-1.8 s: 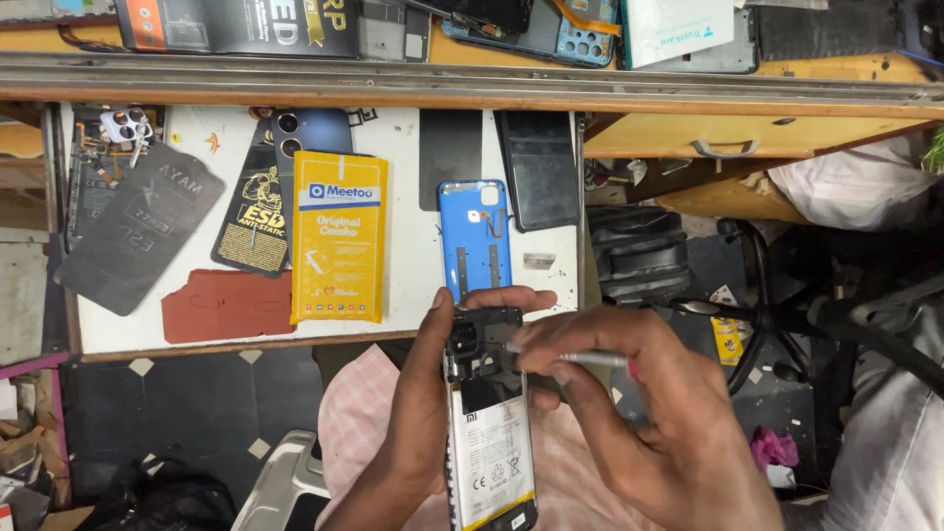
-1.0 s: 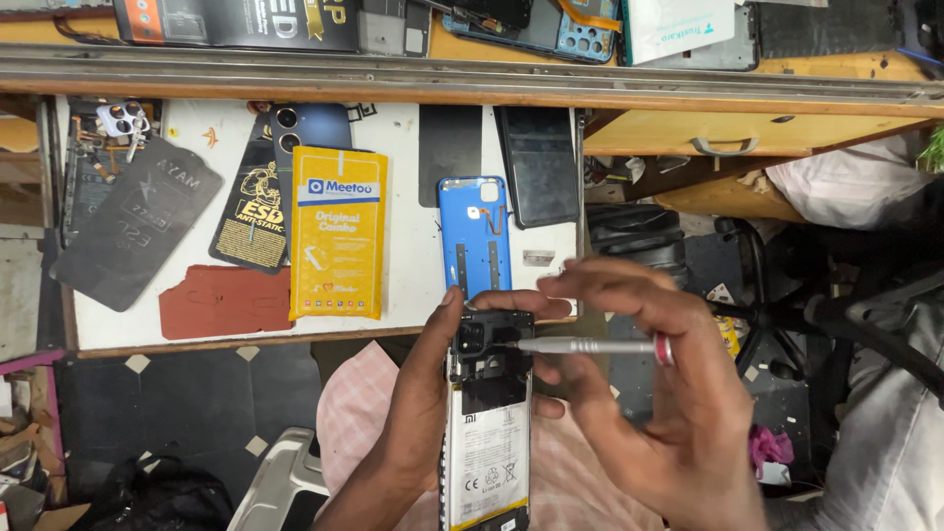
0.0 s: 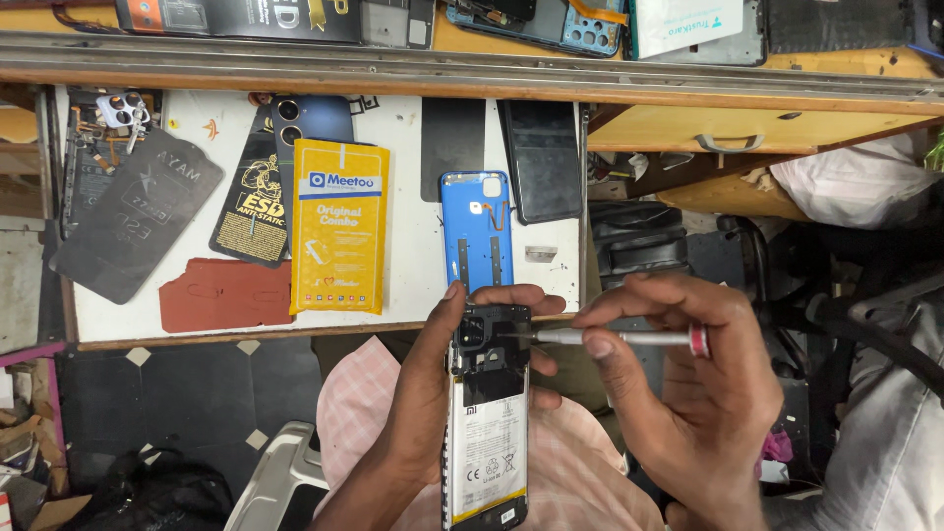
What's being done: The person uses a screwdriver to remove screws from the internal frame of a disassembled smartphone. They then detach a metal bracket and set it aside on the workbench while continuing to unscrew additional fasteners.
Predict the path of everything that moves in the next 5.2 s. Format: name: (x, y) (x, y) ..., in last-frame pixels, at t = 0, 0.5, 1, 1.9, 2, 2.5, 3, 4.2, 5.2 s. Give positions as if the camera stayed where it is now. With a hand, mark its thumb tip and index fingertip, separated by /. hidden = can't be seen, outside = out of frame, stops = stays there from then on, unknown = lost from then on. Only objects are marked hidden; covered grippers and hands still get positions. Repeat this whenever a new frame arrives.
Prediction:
opened smartphone with white battery: (490, 417) (490, 417) (493, 418) (489, 418) (491, 419) (489, 420) (489, 419) (481, 379) (500, 427)
silver screwdriver with red cap: (614, 338) (596, 339) (586, 349) (583, 345) (587, 341) (585, 347) (607, 343) (616, 283) (622, 361)
black motherboard cover bracket: (493, 341) (493, 340) (494, 340) (492, 340) (494, 341) (494, 340) (491, 339) (486, 313) (506, 353)
left hand: (448, 286)/(537, 297) (450, 286)/(539, 297) (454, 285)/(539, 299) (449, 285)/(533, 298) (450, 286)/(536, 300) (451, 288)/(537, 302) (449, 286)/(537, 297) (446, 267)/(494, 239) (447, 293)/(552, 310)
right hand: (595, 334)/(643, 287) (575, 338)/(620, 289) (582, 365)/(600, 310) (575, 366)/(590, 304) (566, 352)/(607, 288) (566, 370)/(602, 311) (587, 343)/(631, 284) (605, 280)/(644, 237) (617, 344)/(672, 317)

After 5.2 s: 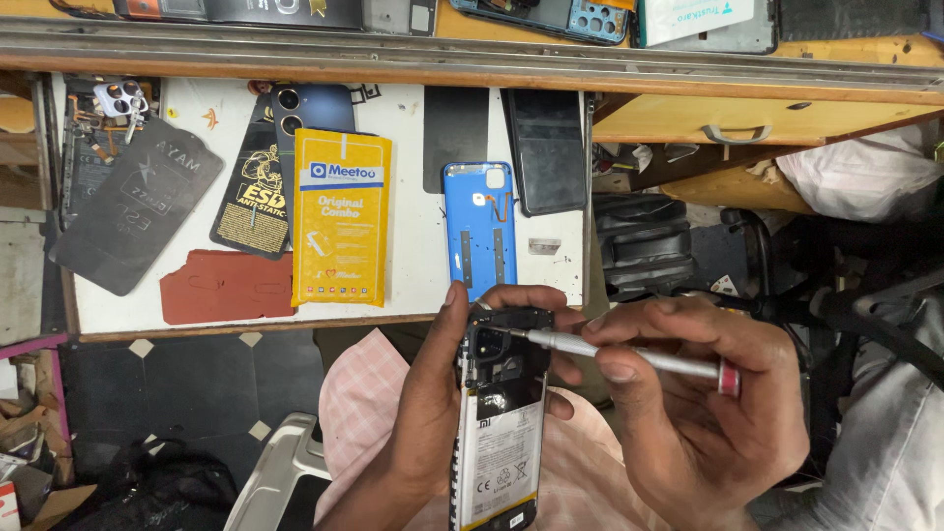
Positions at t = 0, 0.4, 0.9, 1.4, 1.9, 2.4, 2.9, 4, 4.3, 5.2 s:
silver screwdriver with red cap: (625, 355) (619, 354) (600, 365) (615, 338) (618, 344) (621, 352) (610, 348) (634, 339) (645, 339) (636, 340)
black motherboard cover bracket: (507, 347) (509, 347) (509, 361) stops
left hand: (448, 286)/(554, 304) (446, 290)/(556, 307) (461, 300)/(552, 326) (462, 303)/(555, 328) (459, 305)/(553, 334) (461, 301)/(559, 330) (465, 302)/(551, 328) (473, 305)/(563, 332) stops
right hand: (621, 339)/(677, 311) (598, 338)/(659, 318) (568, 353)/(628, 349) (577, 355)/(643, 281) (599, 345)/(650, 272) (593, 321)/(660, 292) (583, 354)/(637, 294) (620, 317)/(683, 270) (634, 316)/(699, 271) (622, 319)/(688, 277)

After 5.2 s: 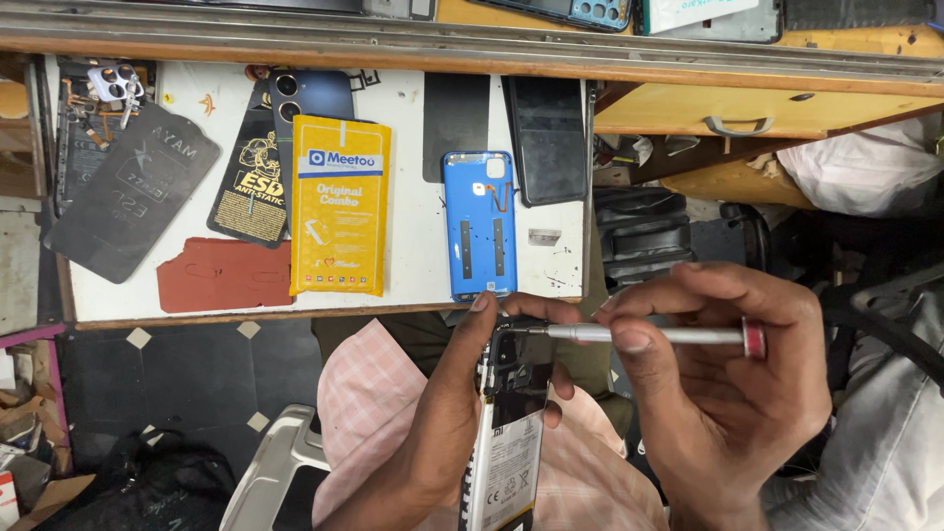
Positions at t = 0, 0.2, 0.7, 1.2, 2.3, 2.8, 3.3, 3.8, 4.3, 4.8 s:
opened smartphone with white battery: (509, 428) (509, 427) (507, 426) (507, 427) (501, 423) (507, 431) (508, 435) (509, 439) (510, 436) (484, 422)
silver screwdriver with red cap: (643, 335) (640, 338) (624, 338) (622, 337) (690, 326) (692, 304) (686, 302) (741, 337) (657, 373) (708, 353)
black motherboard cover bracket: (519, 357) (520, 357) (514, 356) (514, 357) (502, 349) (508, 361) (511, 366) (516, 376) (528, 379) (585, 309)
phone motherboard with metal shields: hidden hidden hidden hidden hidden hidden hidden hidden (517, 334) (481, 352)
left hand: (475, 293)/(568, 322) (473, 295)/(558, 325) (472, 294)/(557, 318) (470, 296)/(554, 324) (450, 294)/(564, 316) (454, 299)/(577, 321) (456, 303)/(576, 325) (455, 304)/(575, 325) (462, 302)/(564, 329) (430, 295)/(539, 310)
right hand: (629, 314)/(698, 271) (627, 327)/(693, 277) (598, 335)/(650, 290) (601, 330)/(661, 286) (728, 264)/(735, 244) (729, 256)/(752, 237) (720, 254)/(733, 235) (691, 287)/(676, 281) (585, 358)/(577, 359) (648, 279)/(635, 289)

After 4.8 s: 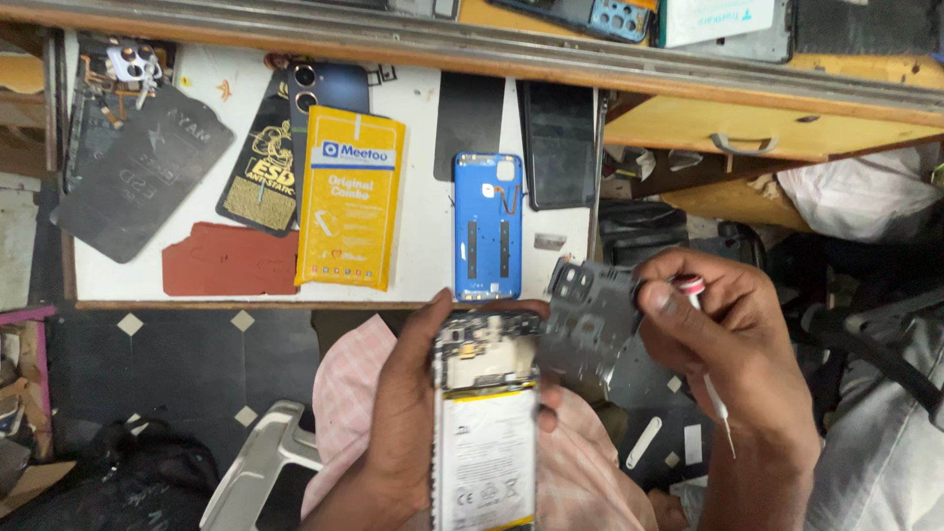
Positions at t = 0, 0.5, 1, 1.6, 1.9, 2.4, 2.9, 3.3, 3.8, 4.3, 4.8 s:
opened smartphone with white battery: (487, 423) (414, 415) (419, 410) (440, 345) (452, 320) (448, 317) (442, 320) (440, 336) (436, 353) (440, 371) (459, 394)
silver screwdriver with red cap: (710, 366) (581, 250) hidden hidden hidden hidden hidden (595, 244) (583, 253) (568, 264) (612, 281)
black motherboard cover bracket: (590, 317) (516, 226) (485, 228) (487, 236) (494, 234) (497, 231) (505, 223) (533, 208) (514, 196) (489, 195) (489, 195)
phone motherboard with metal shields: (487, 354) (406, 342) (413, 336) (447, 275) (461, 257) (456, 252) (447, 254) (442, 269) (438, 284) (439, 297) (456, 312)
left hand: (439, 295)/(546, 315) (351, 294)/(460, 300) (358, 288)/(467, 294) (412, 227)/(485, 221) (435, 207)/(486, 218) (425, 207)/(476, 218) (414, 210)/(472, 222) (409, 225)/(479, 232) (401, 242)/(479, 249) (398, 252)/(484, 257) (384, 252)/(516, 273)
right hand: (654, 290)/(640, 299) (550, 238)/(558, 238) (504, 264)/(515, 264) (514, 291)/(501, 265) (514, 291)/(516, 283) (514, 283)/(512, 267) (513, 263)/(515, 252) (561, 212)/(562, 212) (554, 196)/(548, 201) (538, 206)/(530, 202) (647, 233)/(627, 217)

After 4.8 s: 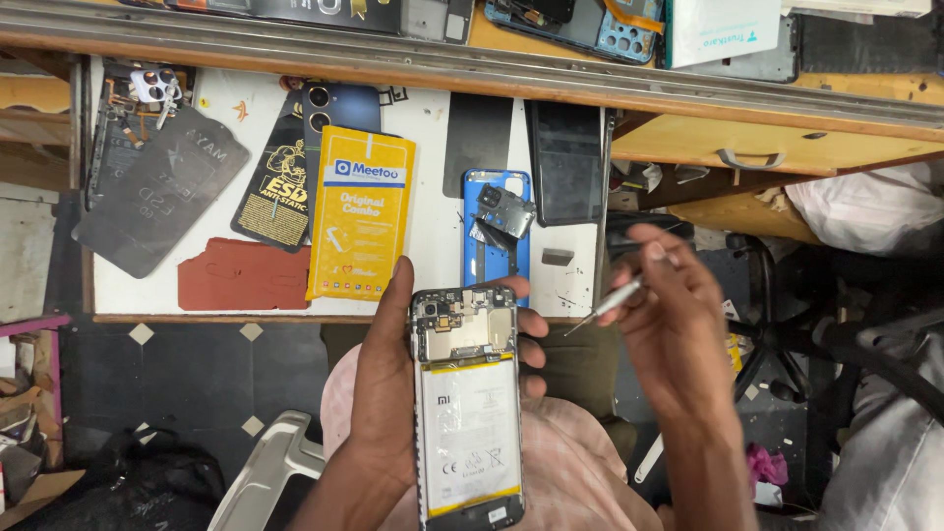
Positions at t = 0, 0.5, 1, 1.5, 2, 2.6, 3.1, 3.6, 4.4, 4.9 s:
opened smartphone with white battery: (468, 409) (483, 425) (489, 430) (506, 452) (506, 447) (501, 443) (501, 447) (505, 443) (501, 443) (489, 449)
silver screwdriver with red cap: (619, 296) (667, 348) (647, 346) (634, 339) (641, 347) (605, 350) (619, 336) (604, 346) (619, 350) (664, 364)
phone motherboard with metal shields: (465, 326) (482, 346) (490, 352) (519, 390) (517, 380) (509, 375) (510, 378) (516, 374) (510, 372) (495, 385)
left hand: (395, 267)/(524, 288) (411, 285)/(539, 299) (424, 287)/(542, 305) (467, 313)/(579, 347) (473, 309)/(563, 342) (489, 308)/(538, 341) (493, 313)/(549, 341) (495, 312)/(546, 344) (490, 312)/(547, 336) (473, 328)/(535, 340)
right hand: (653, 250)/(633, 234) (692, 317)/(724, 296) (664, 315)/(689, 298) (647, 290)/(645, 264) (659, 308)/(673, 286) (605, 350)/(620, 275) (641, 326)/(634, 257) (615, 338)/(638, 277) (650, 345)/(675, 293) (701, 326)/(693, 284)

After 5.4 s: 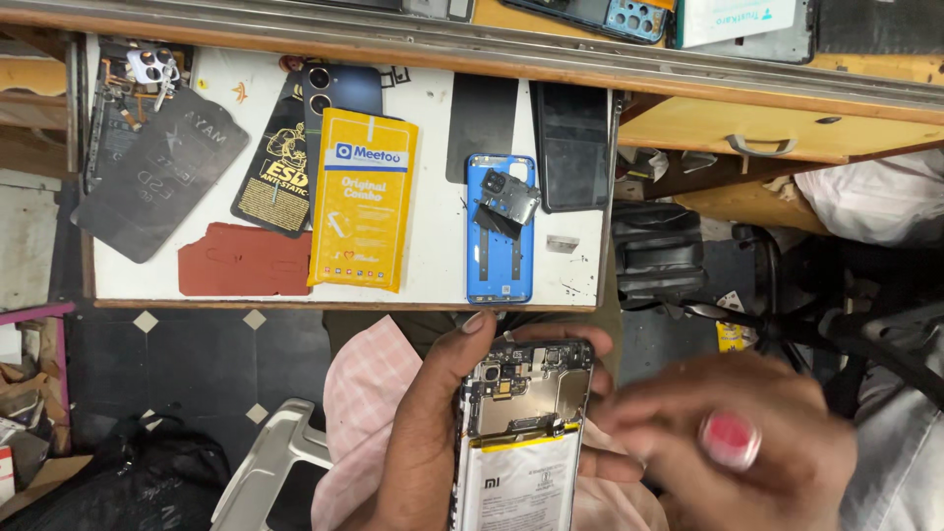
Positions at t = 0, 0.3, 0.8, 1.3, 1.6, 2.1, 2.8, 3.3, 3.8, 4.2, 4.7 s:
opened smartphone with white battery: (521, 445) (523, 448) (516, 443) (520, 446) (520, 449) (536, 458) (533, 450) (528, 449) (527, 448) (517, 445) (509, 445)
silver screwdriver with red cap: (729, 441) (645, 491) (717, 389) (795, 316) (776, 321) (636, 243) (670, 238) (687, 369) (689, 347) (663, 331) (642, 320)
phone motherboard with metal shields: (528, 386) (531, 388) (521, 383) (524, 389) (526, 395) (548, 410) (545, 393) (543, 397) (556, 394) (528, 367) (524, 370)
left hand: (469, 322)/(594, 345) (478, 316)/(593, 348) (463, 307)/(578, 332) (465, 316)/(595, 343) (475, 318)/(597, 349) (508, 340)/(612, 353) (492, 321)/(611, 347) (491, 325)/(586, 346) (486, 311)/(597, 340) (465, 297)/(579, 338) (489, 316)/(569, 327)
right hand: (619, 427)/(630, 396) (582, 497)/(575, 427) (644, 375)/(665, 321) (826, 306)/(884, 240) (813, 292)/(890, 223) (629, 181)/(631, 98) (699, 151)/(694, 105) (595, 402)/(607, 367) (615, 392)/(628, 365) (580, 360)/(590, 327) (587, 327)/(591, 285)

